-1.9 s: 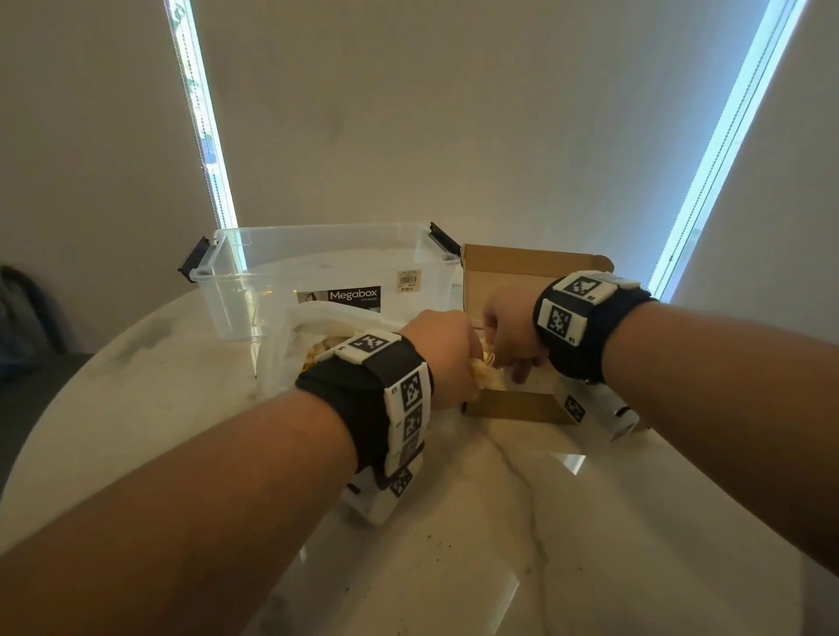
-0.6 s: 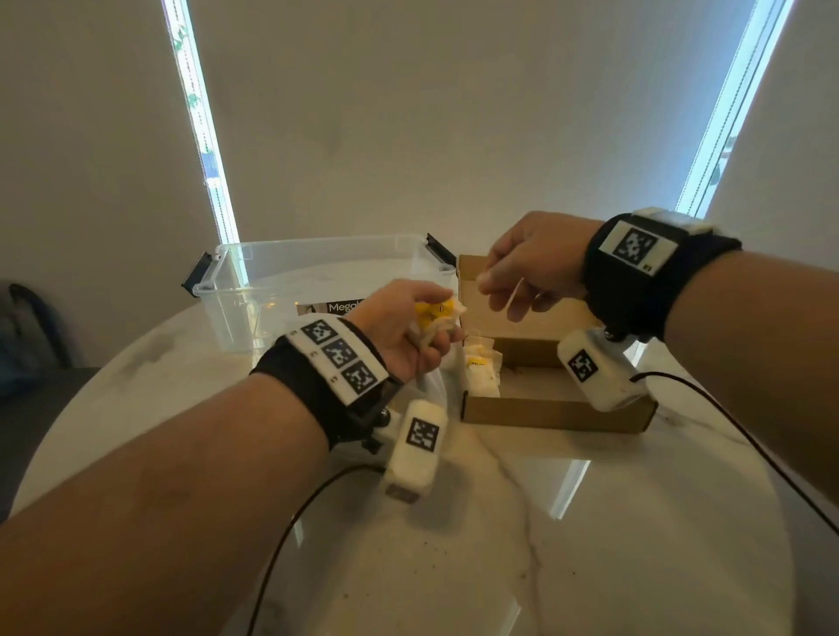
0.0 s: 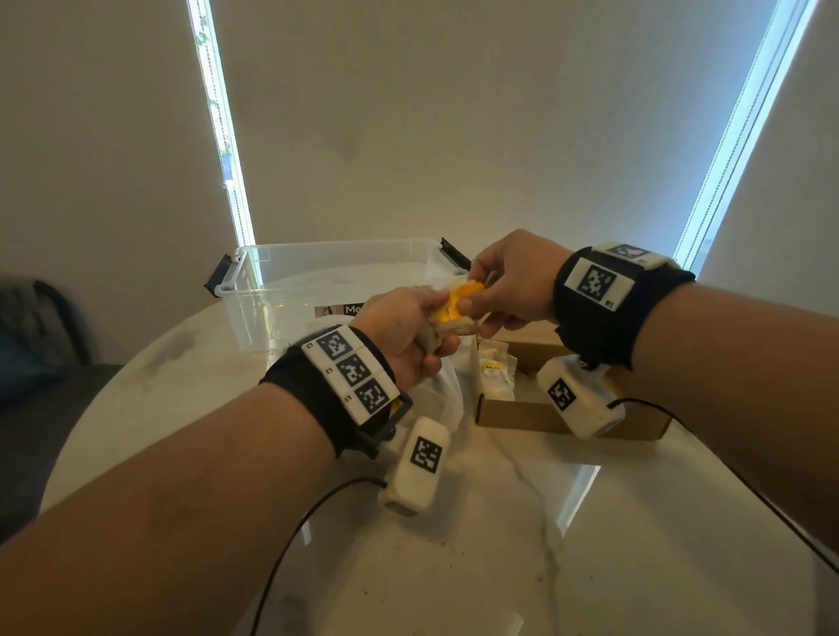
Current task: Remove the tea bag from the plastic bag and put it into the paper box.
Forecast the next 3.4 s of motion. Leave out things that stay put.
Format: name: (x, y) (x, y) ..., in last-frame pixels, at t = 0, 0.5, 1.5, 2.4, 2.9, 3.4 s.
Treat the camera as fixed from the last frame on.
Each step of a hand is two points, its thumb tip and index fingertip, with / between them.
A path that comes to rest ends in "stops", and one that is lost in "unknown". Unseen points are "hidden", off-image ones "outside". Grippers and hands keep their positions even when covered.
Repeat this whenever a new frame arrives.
tea bag with yellow tag: (459, 302) (456, 295) (454, 287) (441, 287) (452, 285) (503, 268)
tea bag with yellow tag: (437, 328) (440, 329) (422, 322) (419, 315) (427, 314) (429, 322)
left hand: (445, 300)/(457, 310) (459, 306)/(462, 304) (442, 278)/(450, 297) (413, 264)/(449, 286) (439, 262)/(469, 288) (434, 303)/(447, 289)
right hand: (455, 305)/(462, 300) (458, 281)/(459, 287) (461, 270)/(464, 263) (443, 294)/(450, 295) (458, 279)/(458, 296) (492, 252)/(488, 251)

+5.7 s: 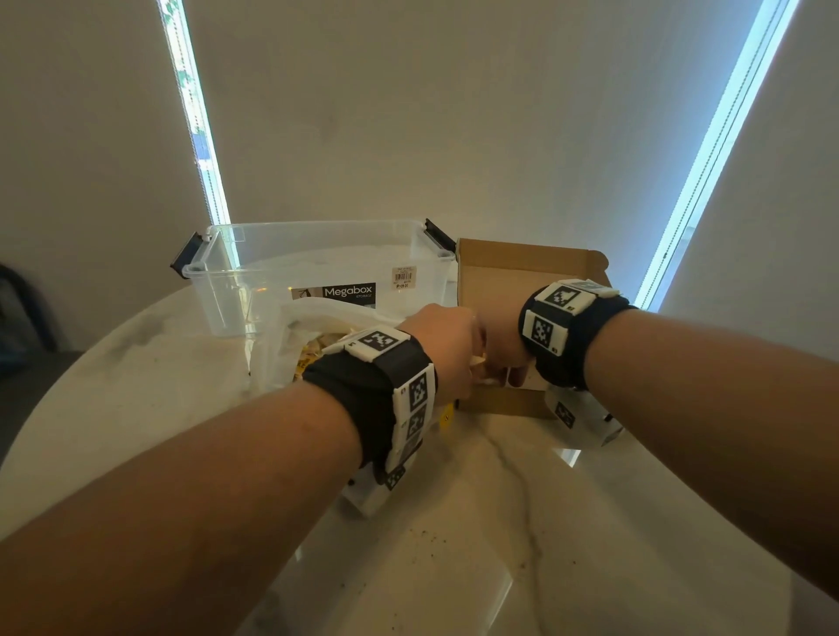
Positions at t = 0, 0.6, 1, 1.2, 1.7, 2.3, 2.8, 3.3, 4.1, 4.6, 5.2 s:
tea bag with yellow tag: hidden hidden hidden hidden hidden (420, 277) (387, 269) (445, 287) (448, 240) (465, 257) (516, 324)
tea bag with yellow tag: hidden hidden hidden hidden (433, 302) (414, 293) (381, 284) (390, 297) (420, 288) hidden hidden
left hand: (476, 377)/(473, 354) (479, 387)/(471, 370) (484, 380)/(478, 368) (486, 383)/(478, 368) (458, 263)/(465, 281) (450, 249)/(468, 244) (414, 233)/(432, 241) (417, 221)/(440, 265) (438, 243)/(435, 247) (451, 249)/(450, 252) (471, 328)/(473, 331)
right hand: (491, 378)/(491, 367) (502, 372)/(496, 383) (504, 374)/(492, 374) (501, 381)/(492, 371) (442, 300)/(446, 312) (454, 343)/(440, 306) (465, 243)/(457, 270) (437, 98)/(432, 130) (452, 232)/(453, 241) (458, 250)/(480, 256) (505, 312)/(507, 309)

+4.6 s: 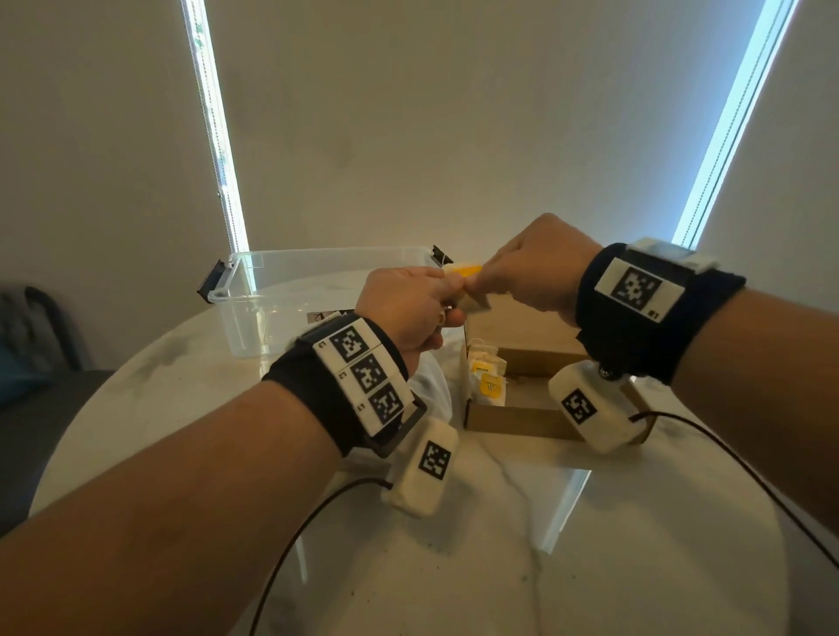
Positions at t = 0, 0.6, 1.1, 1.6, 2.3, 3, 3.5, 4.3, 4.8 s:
tea bag with yellow tag: (468, 286) (519, 348) (500, 394) (497, 391) (503, 388) stops
tea bag with yellow tag: hidden hidden hidden hidden (437, 354) (452, 315) (466, 315) (518, 350) (519, 361)
tea bag with yellow tag: hidden hidden hidden hidden (429, 362) (445, 333) (451, 348) hidden hidden
left hand: (456, 278)/(456, 280) (475, 351)/(477, 354) (471, 400)/(475, 393) (467, 403)/(473, 400) (459, 317)/(467, 345) (455, 289)/(482, 312) (463, 333)/(468, 317) (493, 393)/(486, 392) (496, 393)/(486, 397)
right hand: (463, 279)/(483, 284) (507, 336)/(509, 333) (490, 385)/(490, 381) (502, 399)/(495, 378) (500, 315)/(507, 304) (460, 319)/(458, 321) (462, 303)/(465, 314) (532, 352)/(527, 337) (525, 349)/(537, 347)

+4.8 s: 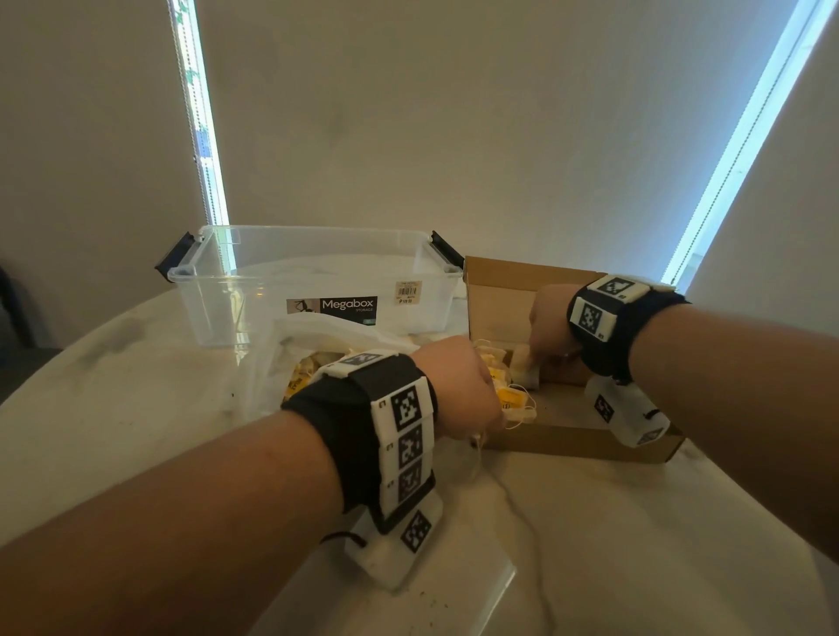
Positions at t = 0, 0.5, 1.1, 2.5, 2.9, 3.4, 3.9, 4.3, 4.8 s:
tea bag with yellow tag: hidden hidden (489, 311) (525, 376) (527, 371) stops
left hand: (503, 405)/(489, 408) (507, 407)/(496, 410) (487, 316)/(497, 285) (503, 417)/(505, 418) (514, 417)/(510, 413) (318, 324)/(322, 325) (288, 380)/(328, 320) (297, 406)/(325, 328) (346, 421)/(322, 354)
right hand: (532, 353)/(545, 351) (546, 358)/(527, 367) (492, 264)/(504, 308) (523, 363)/(528, 359) (531, 365)/(543, 352) (500, 301)/(515, 296) (367, 370)/(376, 366) (398, 411)/(404, 359) (363, 383)/(403, 389)

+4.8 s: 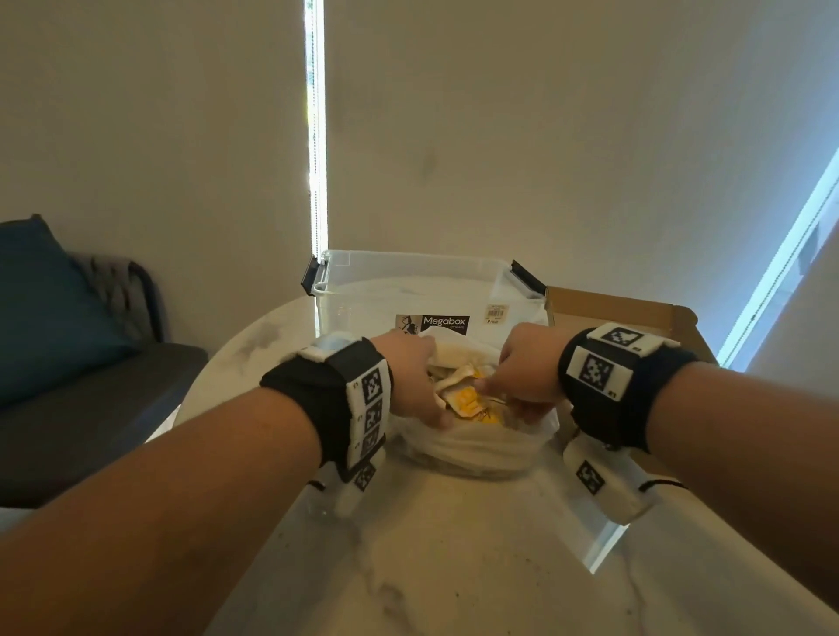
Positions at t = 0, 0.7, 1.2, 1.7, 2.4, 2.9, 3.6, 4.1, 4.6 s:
tea bag with yellow tag: hidden hidden hidden (534, 311) (596, 320) (588, 317) (611, 298) (622, 412) (602, 399)
tea bag with yellow tag: hidden hidden hidden hidden hidden (572, 351) (612, 392) hidden hidden
bunch of yellow-tagged tea bags: (467, 399) (482, 352) (490, 317) (528, 329) (579, 355) (552, 363) hidden hidden hidden
left hand: (461, 416)/(435, 361) (469, 414)/(453, 318) (448, 240)/(536, 297) (516, 277)/(559, 308) (595, 333)/(613, 299) (583, 290)/(595, 330) (628, 366)/(605, 374) (601, 426)/(596, 420) (594, 428)/(581, 422)
right hand: (471, 387)/(503, 395) (472, 354)/(478, 352) (484, 319)/(485, 314) (530, 270)/(538, 275) (568, 326)/(549, 313) (587, 300)/(590, 304) (619, 299)/(624, 296) (626, 410)/(627, 399) (602, 390)/(613, 373)

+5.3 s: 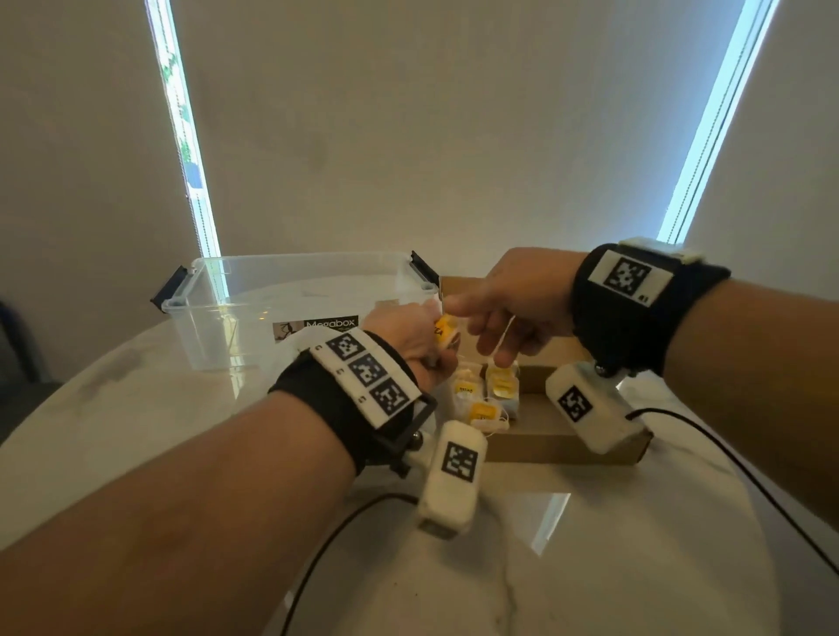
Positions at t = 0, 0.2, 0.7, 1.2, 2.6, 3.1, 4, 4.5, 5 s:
tea bag with yellow tag: (446, 330) (461, 328) (479, 316) (506, 306) (504, 405) (511, 406) (511, 406) (511, 406) hidden
bunch of yellow-tagged tea bags: (439, 345) (451, 348) (464, 335) (482, 327) hidden (484, 338) (514, 335) (521, 359) (510, 400)
left hand: (434, 303)/(445, 316) (443, 306)/(455, 308) (472, 315)/(469, 311) (479, 313)/(484, 312) (482, 403)/(475, 409) (486, 332)/(489, 330) (514, 349)/(508, 347) (511, 374)/(504, 393) (480, 432)/(471, 437)
right hand: (439, 303)/(469, 334) (456, 323)/(466, 323) (479, 310)/(482, 302) (504, 301)/(510, 293) (499, 401)/(512, 386) (487, 309)/(507, 338) (503, 322)/(511, 321) (513, 345)/(517, 342) (523, 403)/(517, 395)

